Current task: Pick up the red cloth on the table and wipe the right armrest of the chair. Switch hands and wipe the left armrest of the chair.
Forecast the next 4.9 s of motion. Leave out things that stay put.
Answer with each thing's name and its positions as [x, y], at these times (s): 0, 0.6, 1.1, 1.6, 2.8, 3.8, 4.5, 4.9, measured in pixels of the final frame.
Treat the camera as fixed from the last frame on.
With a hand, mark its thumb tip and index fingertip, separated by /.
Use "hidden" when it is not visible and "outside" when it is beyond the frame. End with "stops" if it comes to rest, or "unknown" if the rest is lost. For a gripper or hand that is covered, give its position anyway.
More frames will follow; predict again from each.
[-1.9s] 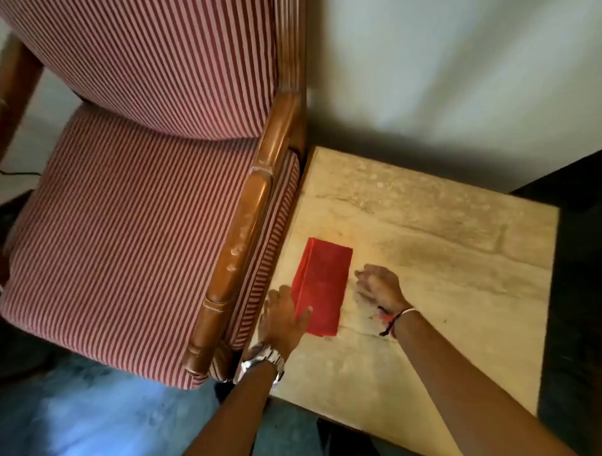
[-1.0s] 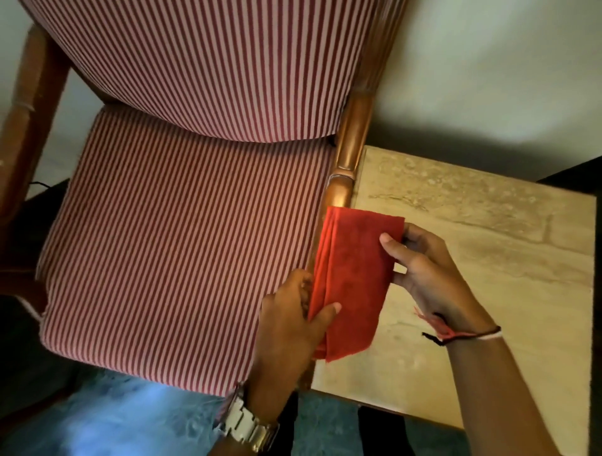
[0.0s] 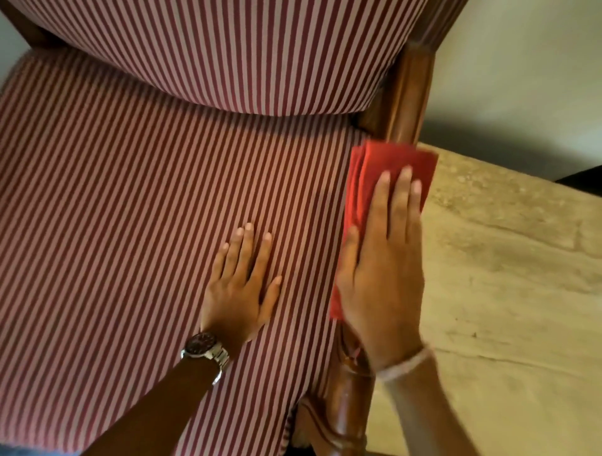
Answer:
folded red cloth: [378, 230] [374, 278] [377, 230] [389, 173] [372, 294] [370, 290] outside outside
left hand: [273, 278]/[262, 238] [273, 278]/[261, 238] [271, 277]/[259, 237] [272, 277]/[261, 237] [271, 277]/[260, 237] [368, 325]/[355, 303] outside outside
right hand: [355, 228]/[391, 181] [340, 270]/[376, 220] [345, 218]/[380, 170] [361, 169]/[398, 118] [335, 287]/[372, 238] [419, 218]/[447, 198] [82, 65]/[77, 43] outside

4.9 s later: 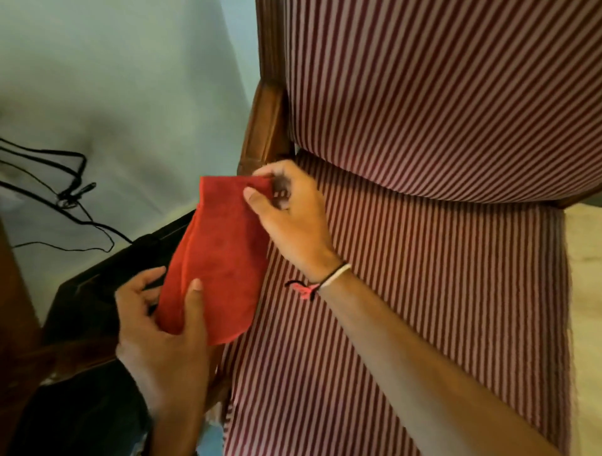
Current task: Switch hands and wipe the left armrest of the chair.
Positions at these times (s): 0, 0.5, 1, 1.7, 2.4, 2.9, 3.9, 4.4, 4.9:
folded red cloth: [219, 259] [218, 262] [228, 251] [231, 238] [248, 173] [245, 184] [227, 264] [221, 274] [222, 272]
left hand: [198, 281]/[159, 267] [253, 249]/[233, 210] [256, 256]/[252, 207] [261, 241]/[258, 194] [273, 178]/[268, 131] [271, 194]/[268, 143] [253, 270]/[254, 220] [256, 281]/[246, 231] [205, 306]/[193, 292]
right hand: [251, 190]/[255, 177] [318, 296]/[333, 263] [318, 294]/[332, 262] [318, 293]/[333, 261] [317, 294]/[333, 261] [316, 295]/[332, 261] [315, 295]/[332, 262] [312, 296]/[330, 261] [234, 239]/[251, 219]

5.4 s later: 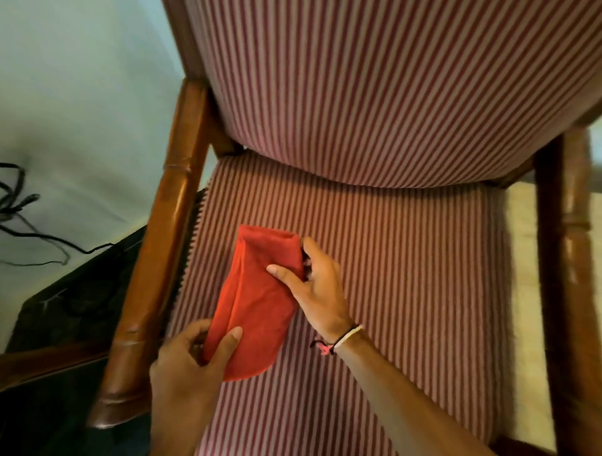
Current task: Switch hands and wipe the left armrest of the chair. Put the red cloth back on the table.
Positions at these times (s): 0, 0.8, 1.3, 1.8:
folded red cloth: [255, 301] outside outside outside
left hand: [245, 331]/[231, 327] outside outside outside
right hand: [276, 261]/[290, 259] outside outside outside

